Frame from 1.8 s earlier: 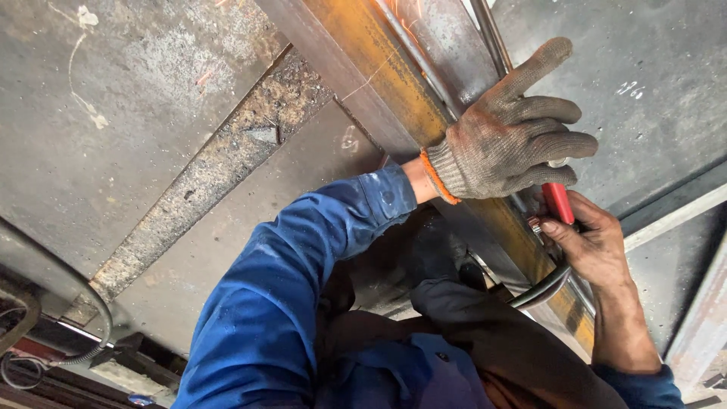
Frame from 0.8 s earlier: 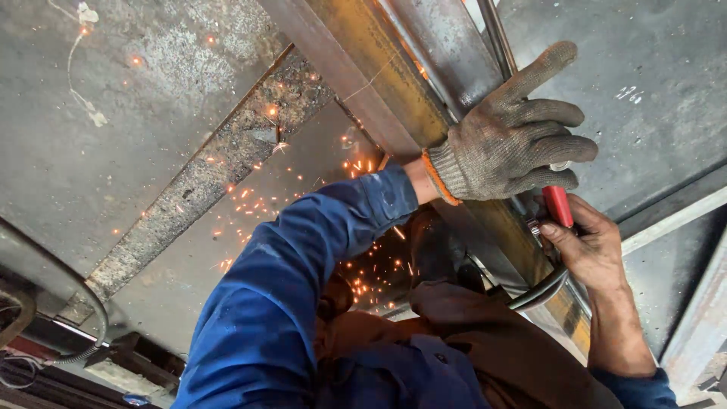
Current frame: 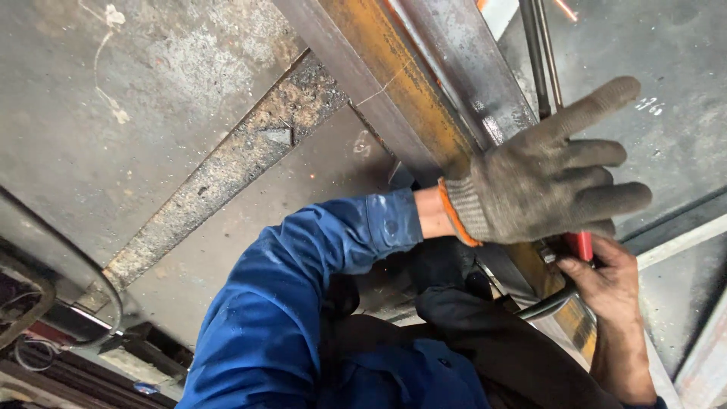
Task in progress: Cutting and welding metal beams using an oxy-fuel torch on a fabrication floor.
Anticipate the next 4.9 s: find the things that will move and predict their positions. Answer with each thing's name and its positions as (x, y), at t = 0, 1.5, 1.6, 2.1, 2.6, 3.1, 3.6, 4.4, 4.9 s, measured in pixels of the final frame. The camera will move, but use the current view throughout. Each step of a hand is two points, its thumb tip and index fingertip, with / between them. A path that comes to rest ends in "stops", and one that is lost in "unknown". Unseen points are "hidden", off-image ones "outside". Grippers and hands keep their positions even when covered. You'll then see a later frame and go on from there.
oxy-fuel torch with red handle: (548, 91) (484, 119) (484, 120) (514, 96) (274, 181) (259, 186) (256, 193) (251, 198) (252, 178)
grey steel channel beam: (498, 105) (498, 105) (498, 105) (621, 71) (521, 175) (507, 164) (518, 160) (580, 135) (645, 175)
left hand: (584, 231)/(630, 188) (614, 216)/(673, 185) (622, 213)/(679, 177) (593, 236)/(655, 218) (420, 302)/(447, 292) (393, 303)/(403, 282) (389, 296)/(400, 287) (393, 285)/(398, 280) (396, 288)/(398, 283)
right hand: (561, 259)/(569, 232) (551, 302)/(553, 284) (549, 301)/(551, 284) (558, 239)/(602, 179) (524, 226)/(577, 183) (600, 164)/(620, 164) (532, 156)/(582, 134) (600, 100)/(617, 114) (662, 104)/(679, 121)

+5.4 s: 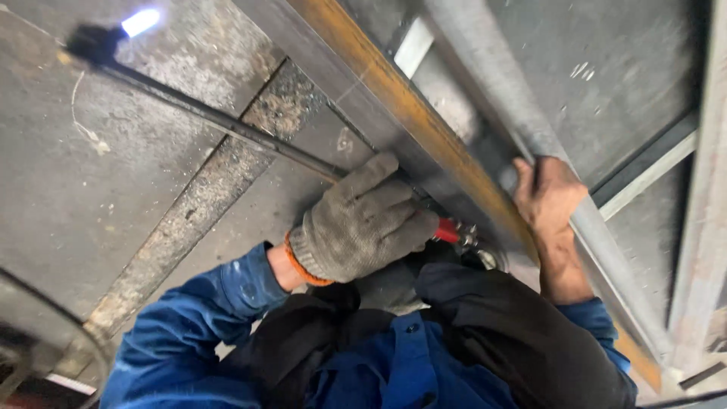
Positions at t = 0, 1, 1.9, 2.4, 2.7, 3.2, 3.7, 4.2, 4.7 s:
oxy-fuel torch with red handle: (284, 150) (295, 155) (386, 133) (484, 137) (483, 121) (477, 108) (481, 101) stops
grey steel channel beam: (523, 125) (512, 154) (508, 128) (408, 138) stops
left hand: (419, 230)/(424, 223) (423, 231)/(438, 227) (467, 227)/(481, 207) (509, 242)/(527, 217) (526, 204)/(544, 194) (524, 193)/(539, 172) (528, 189)/(543, 167) (529, 191)/(541, 167) (526, 193)/(537, 168)
right hand: (526, 154)/(544, 171) (567, 184)/(595, 184) (527, 154)/(562, 148) (537, 250)/(538, 242) (537, 231)/(545, 217) (537, 216)/(542, 202) (537, 212)/(542, 200) (537, 211)/(541, 196) (537, 209)/(541, 193)

